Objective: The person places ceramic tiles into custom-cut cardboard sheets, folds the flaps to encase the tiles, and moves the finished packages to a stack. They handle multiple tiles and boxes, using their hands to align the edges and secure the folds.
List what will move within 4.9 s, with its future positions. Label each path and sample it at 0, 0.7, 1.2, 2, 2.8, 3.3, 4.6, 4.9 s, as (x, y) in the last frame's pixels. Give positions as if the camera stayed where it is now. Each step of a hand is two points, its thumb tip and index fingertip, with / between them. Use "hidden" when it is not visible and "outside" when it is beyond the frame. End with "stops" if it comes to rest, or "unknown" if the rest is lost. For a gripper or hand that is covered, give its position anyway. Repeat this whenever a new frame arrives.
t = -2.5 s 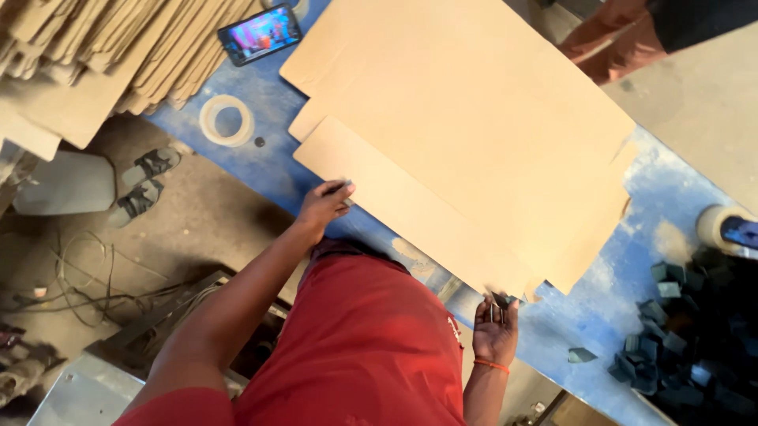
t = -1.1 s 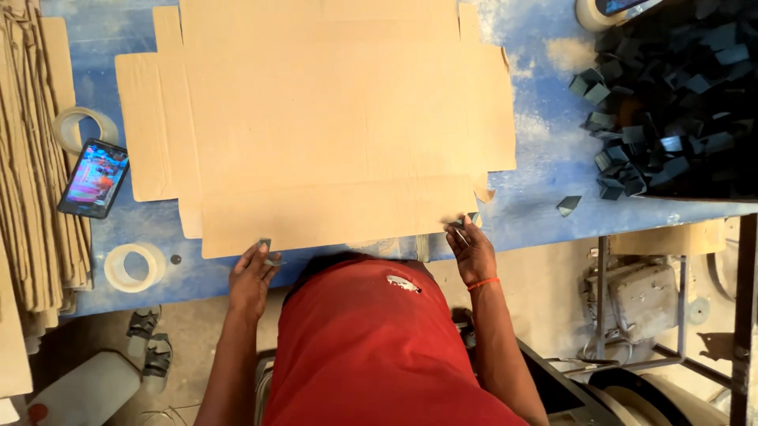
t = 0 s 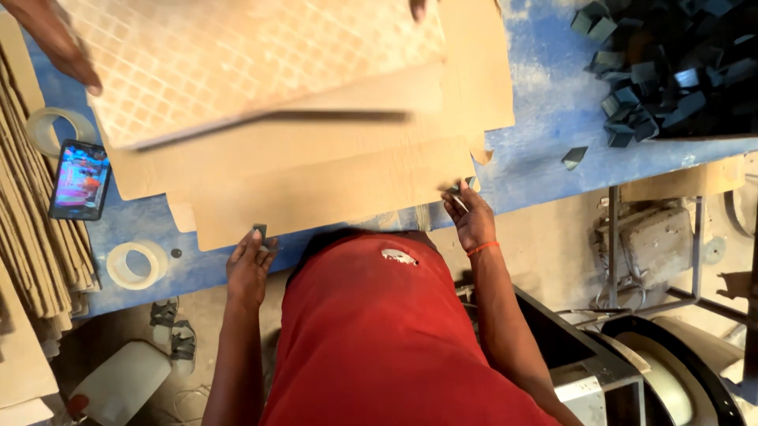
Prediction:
die-cut cardboard box sheet with yellow outside: (314, 124) (314, 124) (310, 94) (296, 106) (296, 106) (296, 106) (313, 109) (326, 111)
dark plastic corner protector: (259, 232) (260, 230) (237, 186) (184, 184) (190, 183) (201, 189) hidden hidden
dark plastic corner protector: (467, 183) (470, 182) (482, 136) (499, 127) (477, 126) (478, 124) hidden hidden
left hand: (256, 236)/(258, 231) (256, 234)/(258, 229) (232, 190)/(238, 184) (187, 180)/(179, 185) (191, 187)/(189, 180) (190, 186)/(156, 210) (223, 154)/(179, 181) (224, 159)/(190, 175)
right hand: (465, 186)/(458, 184) (468, 183)/(461, 181) (481, 140)/(473, 144) (490, 131)/(494, 125) (482, 131)/(473, 135) (480, 131)/(513, 136) (448, 139)/(455, 114) (435, 143)/(453, 133)

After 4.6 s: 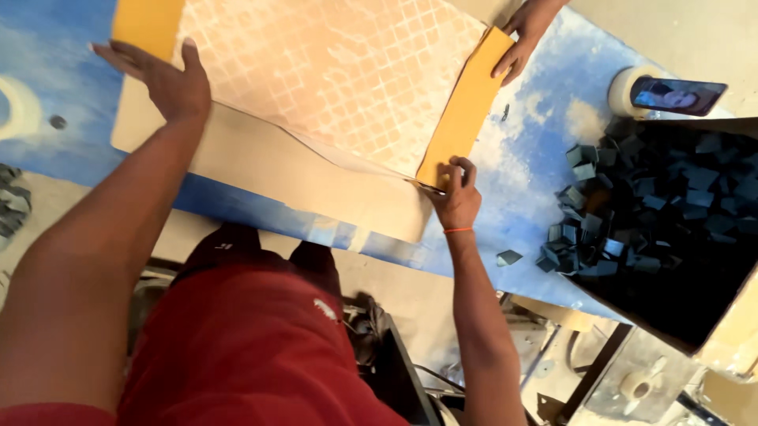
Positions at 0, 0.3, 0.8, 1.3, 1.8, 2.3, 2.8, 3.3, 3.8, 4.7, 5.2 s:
die-cut cardboard box sheet with yellow outside: (320, 83) (330, 91) (341, 97) (342, 52) (359, 28) (350, 87) (317, 331) outside outside outside outside
stack of lattice-patterned ceramic tiles: (326, 65) (326, 65) (326, 65) (326, 65) (341, 46) (329, 85) (300, 296) outside outside outside outside
left hand: (185, 50)/(109, 44) (183, 54)/(128, 45) (217, 70)/(132, 38) (181, 95)/(169, 50) outside outside (258, 81)/(260, 85) (348, 349)/(352, 336) outside outside (341, 385)/(351, 368)
right hand: (422, 185)/(442, 168) (410, 181)/(430, 183) (426, 218)/(415, 186) (432, 176)/(452, 149) (424, 155)/(445, 148) (415, 185)/(436, 175) (306, 402)/(332, 392) outside outside outside outside

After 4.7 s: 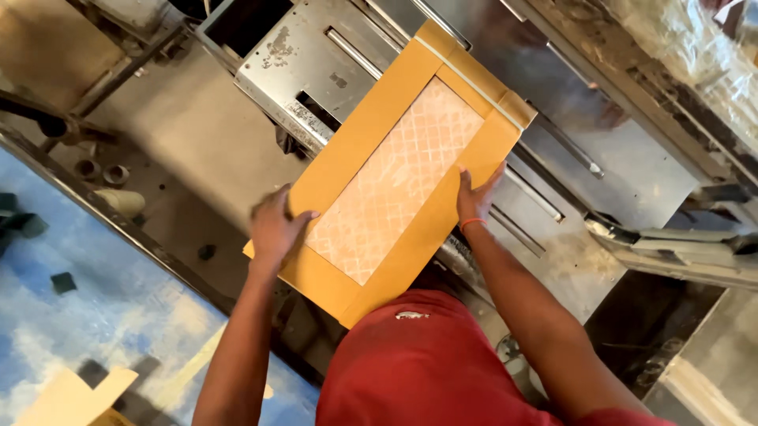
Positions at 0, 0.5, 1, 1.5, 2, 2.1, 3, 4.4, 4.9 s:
die-cut cardboard box sheet with yellow outside: (393, 178) (391, 182) (443, 119) (459, 104) (452, 94) (454, 93) hidden hidden hidden
stack of lattice-patterned ceramic tiles: (394, 180) (396, 184) (450, 111) (466, 96) (457, 93) (460, 91) hidden hidden hidden
dark plastic corner protector: hidden hidden hidden hidden hidden hidden hidden (204, 404) (154, 411)
left hand: (317, 214)/(285, 182) (281, 243)/(272, 238) (339, 160)/(334, 161) (363, 141)/(327, 163) (361, 135)/(332, 152) (366, 140)/(331, 161) (160, 313)/(152, 310) outside outside
right hand: (463, 169)/(506, 161) (445, 194)/(488, 190) (500, 125)/(539, 114) (459, 174)/(497, 167) (456, 176)/(495, 174) (461, 170)/(500, 168) (107, 245)/(119, 221) (206, 401)/(202, 405) (158, 409)/(155, 412)

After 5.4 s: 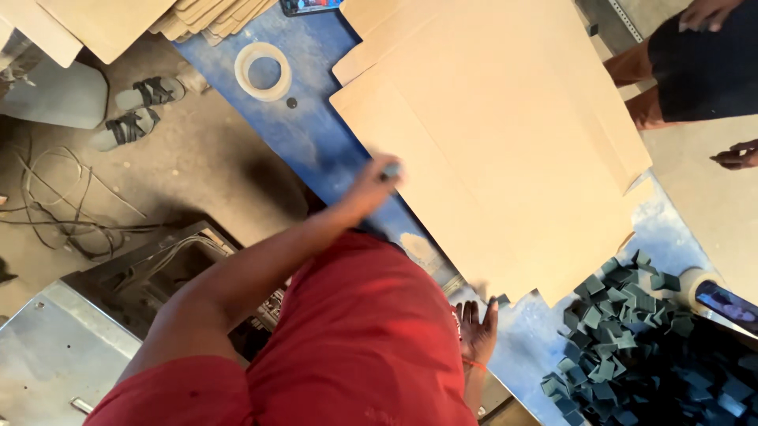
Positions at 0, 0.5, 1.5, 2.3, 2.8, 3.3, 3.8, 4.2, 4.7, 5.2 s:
dark plastic corner protector: (390, 173) (364, 153) (348, 162) (344, 153) (344, 164) (345, 163) (345, 164) (343, 163) (339, 157) (338, 157)
left hand: (403, 178)/(400, 163) (362, 133)/(366, 131) (349, 142)/(353, 143) (359, 149)/(354, 143) (355, 149)/(352, 145) (356, 149)/(351, 146) (356, 149)/(352, 147) (356, 150)/(352, 147) (359, 156)/(349, 147) (361, 164)/(347, 145)

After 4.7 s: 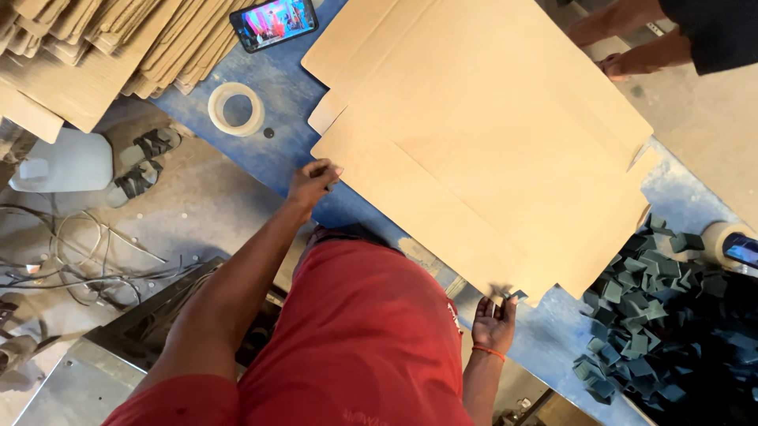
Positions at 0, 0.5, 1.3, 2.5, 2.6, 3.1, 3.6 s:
dark plastic corner protector: (322, 175) (321, 175) (319, 174) (319, 175) (321, 177) (318, 126) (343, 108)
dark plastic corner protector: (518, 295) (517, 295) (514, 293) (510, 289) (511, 288) (540, 293) (551, 267)
left hand: (340, 171)/(331, 163) (344, 178)/(329, 162) (323, 166)/(320, 158) (325, 166)/(319, 157) (327, 166)/(320, 156) (320, 111)/(312, 108) (348, 87)/(346, 88)
right hand: (517, 300)/(509, 300) (518, 300)/(509, 295) (510, 297)/(506, 291) (507, 293)/(502, 287) (508, 293)/(503, 287) (539, 296)/(539, 294) (550, 267)/(548, 263)

